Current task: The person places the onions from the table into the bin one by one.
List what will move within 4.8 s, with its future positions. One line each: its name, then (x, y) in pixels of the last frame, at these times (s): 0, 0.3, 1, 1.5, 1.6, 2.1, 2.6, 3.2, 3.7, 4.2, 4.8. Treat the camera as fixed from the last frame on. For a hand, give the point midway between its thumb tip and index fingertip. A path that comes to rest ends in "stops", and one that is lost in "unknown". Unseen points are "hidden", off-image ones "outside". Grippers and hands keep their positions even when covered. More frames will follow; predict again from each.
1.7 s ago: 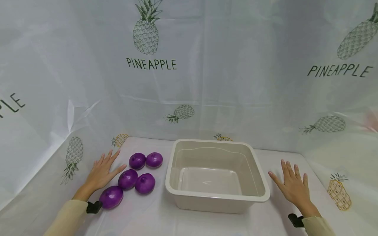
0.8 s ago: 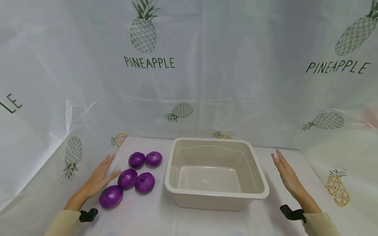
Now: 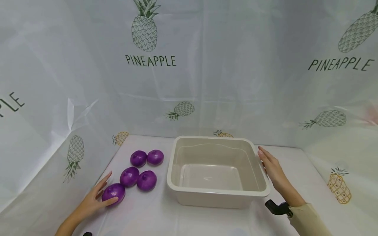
purple onion: (113, 194) (113, 194) (114, 194) (113, 188) (115, 185) (128, 166) (149, 148) (179, 139) (200, 141) (223, 154) (235, 173)
left hand: (111, 186) (113, 192) (115, 194) (113, 188) (115, 185) (128, 166) (150, 148) (182, 139) (204, 141) (229, 155) (242, 178)

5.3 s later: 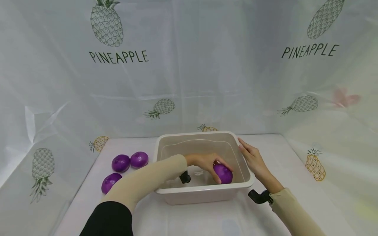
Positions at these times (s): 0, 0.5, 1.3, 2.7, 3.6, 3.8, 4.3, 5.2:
purple onion: (222, 174) (224, 180) (221, 182) stops
left hand: (229, 179) (230, 188) (229, 182) (146, 136) (104, 177) (104, 181) (109, 183) (109, 181)

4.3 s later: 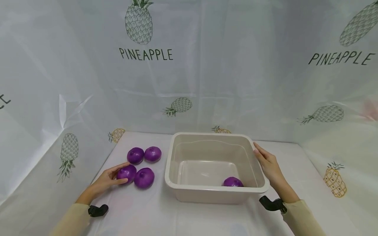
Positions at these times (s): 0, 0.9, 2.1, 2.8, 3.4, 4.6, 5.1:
purple onion: (126, 174) (126, 173) (151, 147) (184, 141) (210, 154) (217, 179) (216, 183)
left hand: (126, 174) (126, 172) (151, 147) (187, 142) (214, 158) (222, 189) (220, 191)

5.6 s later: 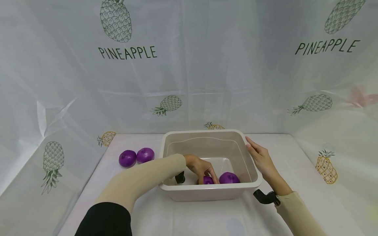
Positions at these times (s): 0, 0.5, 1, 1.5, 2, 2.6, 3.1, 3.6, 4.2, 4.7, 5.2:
left hand: (211, 190) (212, 189) (213, 185) (212, 171) (189, 150) (153, 148) (137, 162) (136, 174) (136, 182) (136, 182) (135, 177)

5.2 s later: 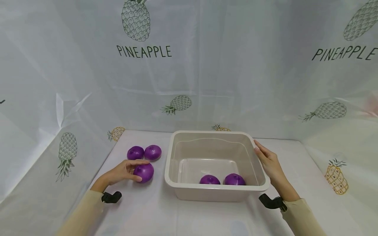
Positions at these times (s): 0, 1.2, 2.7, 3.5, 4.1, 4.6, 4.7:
purple onion: (144, 172) (173, 141) (193, 172) (189, 179) (187, 179) (185, 176) (185, 176)
left hand: (144, 173) (174, 143) (195, 181) (192, 188) (190, 184) (193, 178) (194, 174)

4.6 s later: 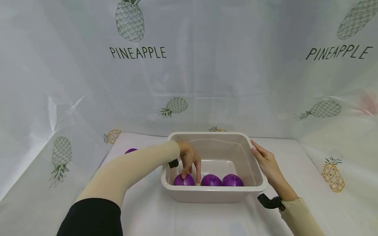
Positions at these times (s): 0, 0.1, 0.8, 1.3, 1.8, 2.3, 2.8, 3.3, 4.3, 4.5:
purple onion: (131, 152) (131, 152) (131, 152) (131, 152) (131, 152) (131, 152) (130, 154) (132, 154) (132, 143) (134, 139)
left hand: (192, 182) (192, 178) (179, 138) (149, 133) (135, 133) (131, 144) (132, 151) (133, 152) (133, 141) (136, 137)

